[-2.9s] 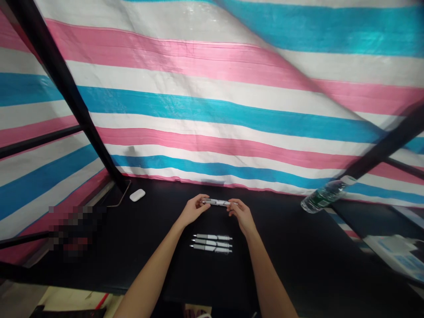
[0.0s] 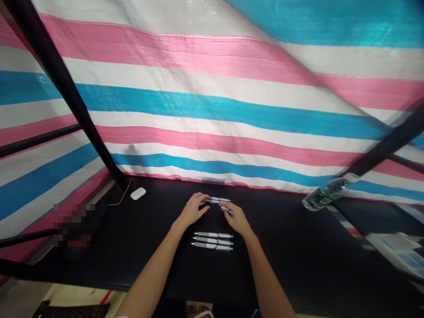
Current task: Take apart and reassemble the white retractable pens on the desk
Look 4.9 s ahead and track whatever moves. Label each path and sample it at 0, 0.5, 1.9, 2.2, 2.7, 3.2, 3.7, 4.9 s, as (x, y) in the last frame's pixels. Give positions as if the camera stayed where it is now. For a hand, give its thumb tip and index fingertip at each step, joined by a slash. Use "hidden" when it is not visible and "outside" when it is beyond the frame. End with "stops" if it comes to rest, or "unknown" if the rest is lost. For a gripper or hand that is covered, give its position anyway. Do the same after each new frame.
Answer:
white retractable pen: (225, 209) (223, 211) (235, 210) (235, 210) hidden hidden hidden hidden
thin pen ink refill: hidden hidden (216, 213) (216, 213) (215, 213) (217, 206) (217, 200) (216, 201)
left hand: (208, 206)/(210, 200) (211, 208)/(211, 210) (206, 203)/(205, 207) (200, 199)/(200, 203) (207, 212)/(206, 211) (208, 205)/(208, 208) (210, 201)/(210, 200) (209, 200)/(209, 202)
right hand: (225, 209)/(218, 205) (223, 211)/(215, 208) (236, 210)/(235, 208) (239, 207)/(237, 206) (224, 213)/(222, 213) (226, 206)/(224, 209) (228, 200)/(225, 201) (227, 201)/(223, 199)

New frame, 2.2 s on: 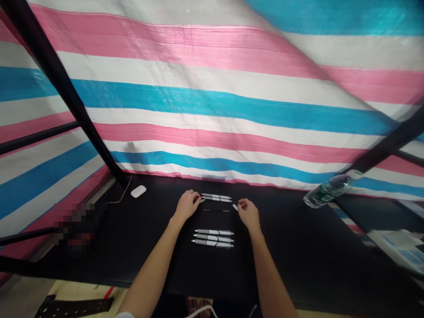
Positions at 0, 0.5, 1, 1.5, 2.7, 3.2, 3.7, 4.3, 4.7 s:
thin pen ink refill: (216, 210) (216, 211) (217, 203) (217, 198) stops
left hand: (201, 197)/(200, 200) (207, 209)/(206, 208) (208, 203)/(208, 205) (210, 199)/(210, 198) (209, 198)/(210, 199) (207, 194)/(206, 194) (205, 192)/(205, 194) (210, 197)/(209, 196) (212, 200)/(210, 198)
right hand: (240, 204)/(238, 203) (225, 211)/(223, 210) (226, 204)/(225, 206) (228, 197)/(225, 199) (227, 198)/(224, 197) (237, 194)/(234, 195) (237, 194)/(234, 195) (233, 195)/(230, 196) (231, 196)/(228, 197)

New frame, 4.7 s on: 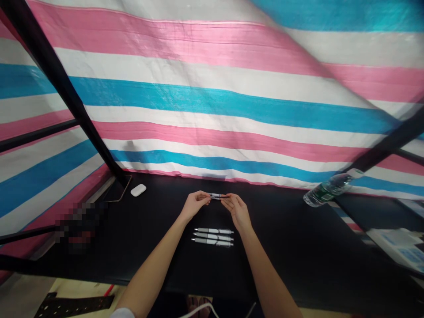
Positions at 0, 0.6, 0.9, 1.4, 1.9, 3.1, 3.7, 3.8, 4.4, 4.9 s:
white retractable pen: hidden hidden hidden hidden hidden hidden (234, 204) (236, 203) (239, 192) (233, 194)
grey pen grip section: hidden hidden (199, 201) (204, 192) (206, 192) (207, 194) (206, 192) stops
left hand: (212, 199)/(210, 197) (206, 194)/(207, 192) (200, 201)/(199, 199) (205, 190)/(207, 194) (206, 194)/(205, 192) (206, 190)/(207, 191) (203, 189)/(204, 190) stops
right hand: (231, 195)/(228, 196) (235, 193)/(232, 195) (237, 193)/(235, 195) (238, 193)/(236, 194) (237, 193)/(235, 194) (237, 195)/(235, 188) (234, 205)/(237, 206) (234, 201)/(235, 201) (243, 194)/(244, 193) (238, 194)/(239, 193)

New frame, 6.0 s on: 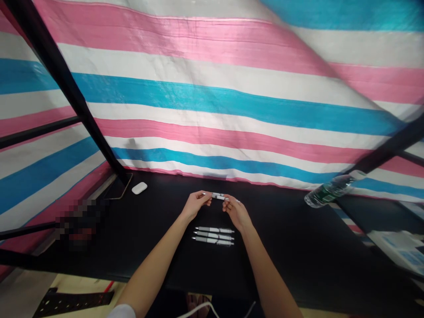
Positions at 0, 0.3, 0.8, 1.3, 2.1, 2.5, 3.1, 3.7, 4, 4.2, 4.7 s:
white retractable pen: (224, 198) (224, 198) (224, 198) (224, 197) (224, 197) (224, 197) (226, 197) (237, 202) stops
grey pen grip section: (209, 193) (210, 194) (212, 195) (214, 195) (215, 196) (214, 195) (215, 196) (227, 205) stops
left hand: (212, 194)/(213, 195) (213, 195)/(212, 190) (211, 192)/(210, 194) (212, 194)/(210, 194) (213, 195)/(212, 195) (212, 194)/(211, 197) (207, 188)/(209, 193) (201, 185)/(203, 189) (201, 186)/(204, 189) (201, 186)/(204, 190) (209, 192)/(210, 197)
right hand: (229, 197)/(225, 196) (230, 195)/(226, 195) (230, 196)/(226, 195) (231, 196)/(228, 195) (232, 195)/(228, 195) (232, 196)/(228, 195) (235, 193)/(231, 194) (255, 192)/(249, 198) (262, 194)/(255, 204) stops

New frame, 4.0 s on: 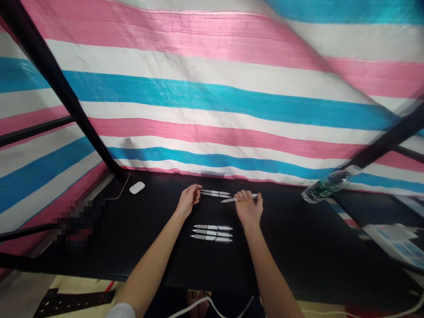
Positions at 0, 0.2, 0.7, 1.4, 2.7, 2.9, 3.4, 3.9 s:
white retractable pen: (238, 199) (238, 199) (238, 199) (219, 217) (221, 217) (221, 220) (216, 222) (216, 222)
grey pen grip section: (227, 201) (228, 201) (225, 201) hidden hidden hidden (204, 220) (204, 220)
left hand: (198, 184)/(201, 188) (199, 184)/(201, 188) (206, 191)/(208, 195) (211, 215)/(211, 217) (214, 217)/(217, 217) (214, 221)/(216, 221) (212, 203)/(212, 207) (203, 198)/(203, 194)
right hand: (259, 191)/(252, 201) (258, 191)/(253, 202) (257, 192)/(251, 200) (237, 190)/(234, 196) (235, 192)/(232, 197) (235, 192)/(232, 197) (235, 197)/(233, 195) (233, 200)/(230, 196)

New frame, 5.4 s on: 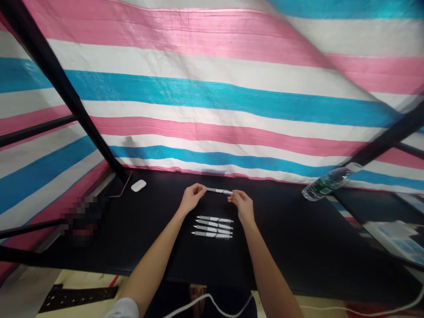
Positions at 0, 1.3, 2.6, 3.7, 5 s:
white retractable pen: (218, 191) (217, 191) (216, 198) (219, 199) (227, 200)
left hand: (207, 189)/(206, 190) (206, 187)/(203, 196) (207, 188)/(204, 195) (208, 189)/(203, 197) (197, 197)/(199, 195)
right hand: (233, 190)/(233, 192) (231, 190)/(231, 192) (221, 202)/(215, 199) (220, 200)/(216, 198) (224, 197)/(218, 193)

